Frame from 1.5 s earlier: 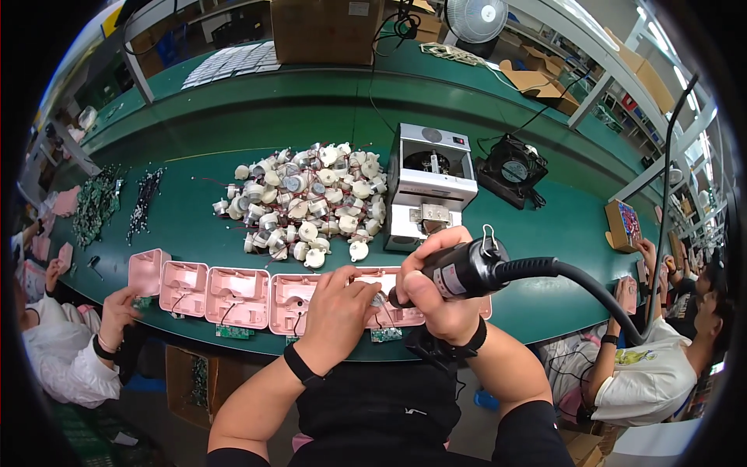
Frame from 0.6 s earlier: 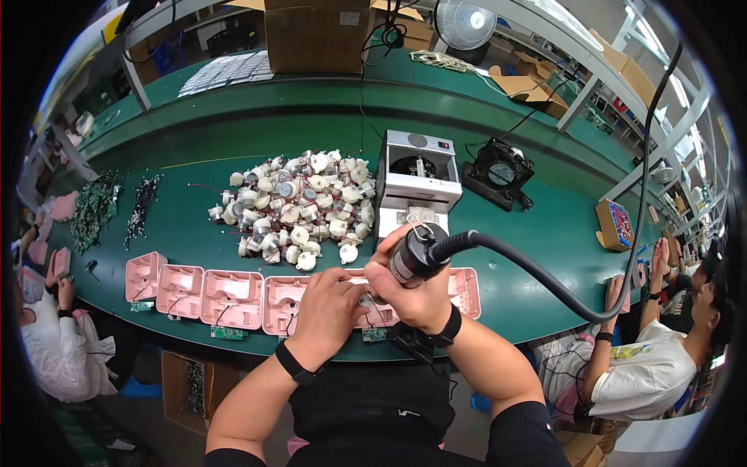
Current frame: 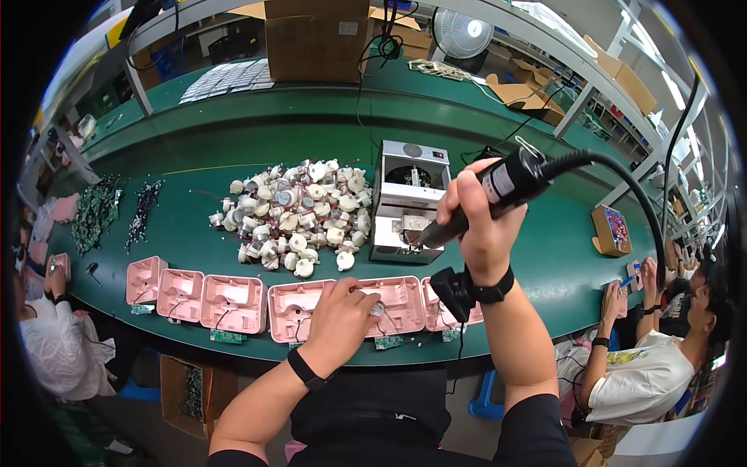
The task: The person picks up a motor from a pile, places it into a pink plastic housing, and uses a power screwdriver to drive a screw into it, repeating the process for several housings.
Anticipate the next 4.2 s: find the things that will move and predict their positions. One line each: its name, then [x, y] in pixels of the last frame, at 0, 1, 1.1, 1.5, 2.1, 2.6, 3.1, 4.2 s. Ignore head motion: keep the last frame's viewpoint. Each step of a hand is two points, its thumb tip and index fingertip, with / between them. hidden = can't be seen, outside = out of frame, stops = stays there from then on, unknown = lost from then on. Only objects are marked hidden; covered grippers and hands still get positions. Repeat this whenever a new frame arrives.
black power screwdriver: [490, 195] [422, 279] [420, 277] [412, 282] [400, 305] [524, 278] [540, 301] [470, 180]
pink plastic housing: [383, 307] [379, 306] [379, 306] [379, 306] [379, 306] [394, 303] [430, 298] [490, 296]
pink plastic housing: [302, 311] [302, 311] [302, 311] [302, 311] [302, 311] [302, 311] [302, 311] [338, 311]
pink plastic housing: [232, 304] [232, 304] [232, 304] [232, 304] [232, 304] [232, 304] [232, 304] [266, 312]
pink plastic housing: [181, 294] [181, 294] [181, 294] [181, 294] [181, 294] [181, 294] [181, 294] [205, 303]
pink plastic housing: [453, 302] [453, 302] [453, 302] [453, 302] [453, 302] [453, 302] [491, 302] [536, 295]
small white and silver motor: [377, 308] [361, 309] [361, 309] [368, 308] [376, 307] [382, 307] [422, 300] [484, 298]
left hand: [374, 322]/[376, 298] [332, 339]/[335, 280] [330, 339]/[334, 280] [354, 349]/[348, 311] [372, 359]/[380, 335] [378, 348]/[388, 330] [384, 344]/[383, 321] [230, 318]/[223, 311]
right hand: [463, 177]/[467, 171] [376, 287]/[395, 256] [373, 285]/[391, 255] [357, 295]/[376, 262] [350, 311]/[368, 278] [527, 262]/[512, 245] [568, 292]/[550, 264] [451, 157]/[453, 164]

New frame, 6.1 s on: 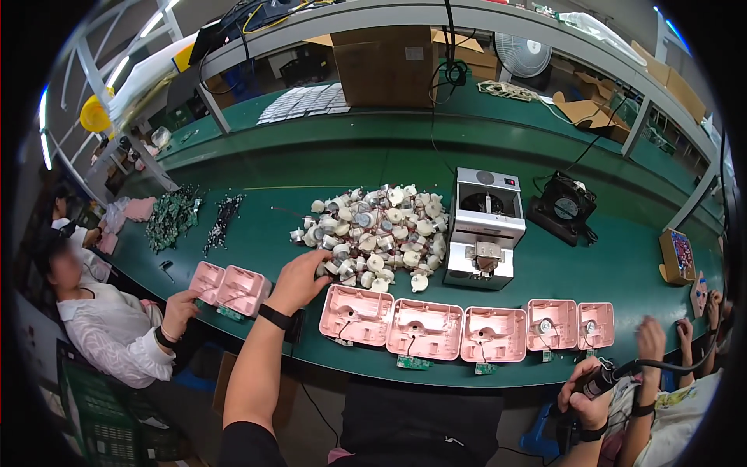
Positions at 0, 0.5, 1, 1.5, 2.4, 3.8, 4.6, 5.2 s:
black power screwdriver: [593, 384] [583, 390] [562, 401] [567, 406] [596, 380] [546, 315] [555, 211] [571, 317]
small white and silver motor: [323, 267] [284, 248] [392, 315] [475, 342] [503, 330] [490, 331] [489, 332] [475, 326]
left hand: [325, 271]/[326, 252] [290, 252]/[292, 241] [376, 325]/[383, 296] [458, 358]/[463, 340] [479, 344]/[485, 325] [478, 344]/[485, 327] [472, 371]/[474, 314] [460, 356]/[468, 298]
right hand: [571, 397]/[579, 373] [554, 413]/[565, 379] [529, 428]/[539, 395] [528, 430]/[541, 400] [569, 404]/[575, 369] [505, 317]/[524, 298] [524, 196]/[528, 193] [553, 305]/[558, 283]

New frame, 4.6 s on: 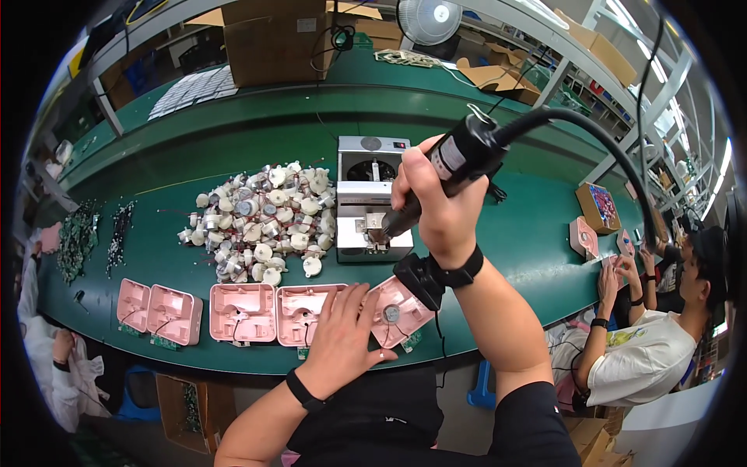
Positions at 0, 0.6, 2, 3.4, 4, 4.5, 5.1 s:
black power screwdriver: [447, 170] [482, 288] [446, 189] hidden [519, 341] [518, 346] [519, 355]
small white and silver motor: hidden hidden hidden [187, 212] [213, 247] [247, 286] [267, 314]
left hand: [390, 351]/[377, 292] [373, 337]/[367, 276] [380, 333]/[370, 273] [189, 226]/[186, 205] [196, 242]/[215, 231] [241, 284]/[253, 267] [271, 316]/[289, 304]
right hand: [407, 157]/[413, 154] [457, 279]/[461, 251] [423, 168]/[428, 161] unknown

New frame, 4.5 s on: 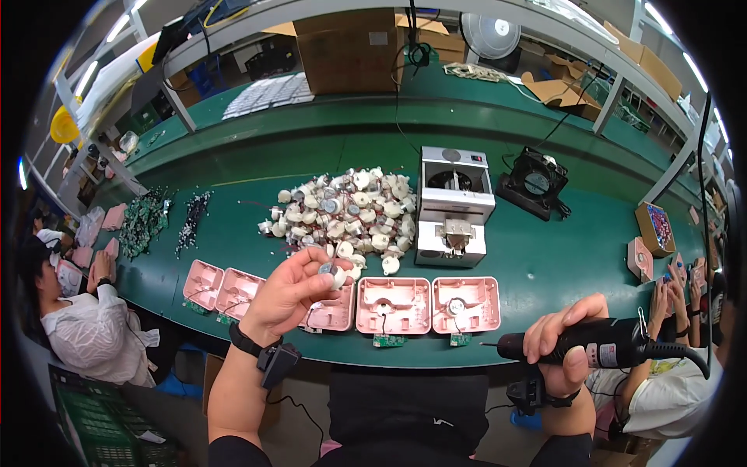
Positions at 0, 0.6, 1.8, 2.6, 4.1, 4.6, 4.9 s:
black power screwdriver: [574, 344] [575, 352] [542, 366] [428, 271] [524, 218] [505, 204] [473, 278]
pink plastic housing: [466, 305] [466, 305] [466, 305] [466, 305] [466, 305] [490, 306] [486, 300]
pink plastic housing: [393, 306] [393, 306] [393, 306] [393, 306] [393, 306] [430, 306] [427, 304]
small white and silver motor: [331, 274] [346, 303] [383, 306] [385, 306] [394, 307] [422, 308] [419, 306]
left hand: [327, 272]/[339, 258] [350, 304]/[368, 296] [385, 317]/[381, 297] [385, 318]/[383, 296] [394, 320]/[392, 301] [421, 320]/[419, 284] [421, 317]/[414, 272]
right hand: [575, 354]/[574, 314] [578, 365]/[576, 321] [537, 424]/[545, 336] [380, 282]/[398, 253] [497, 202]/[504, 190] [483, 188]/[486, 188] [431, 280]/[446, 252]

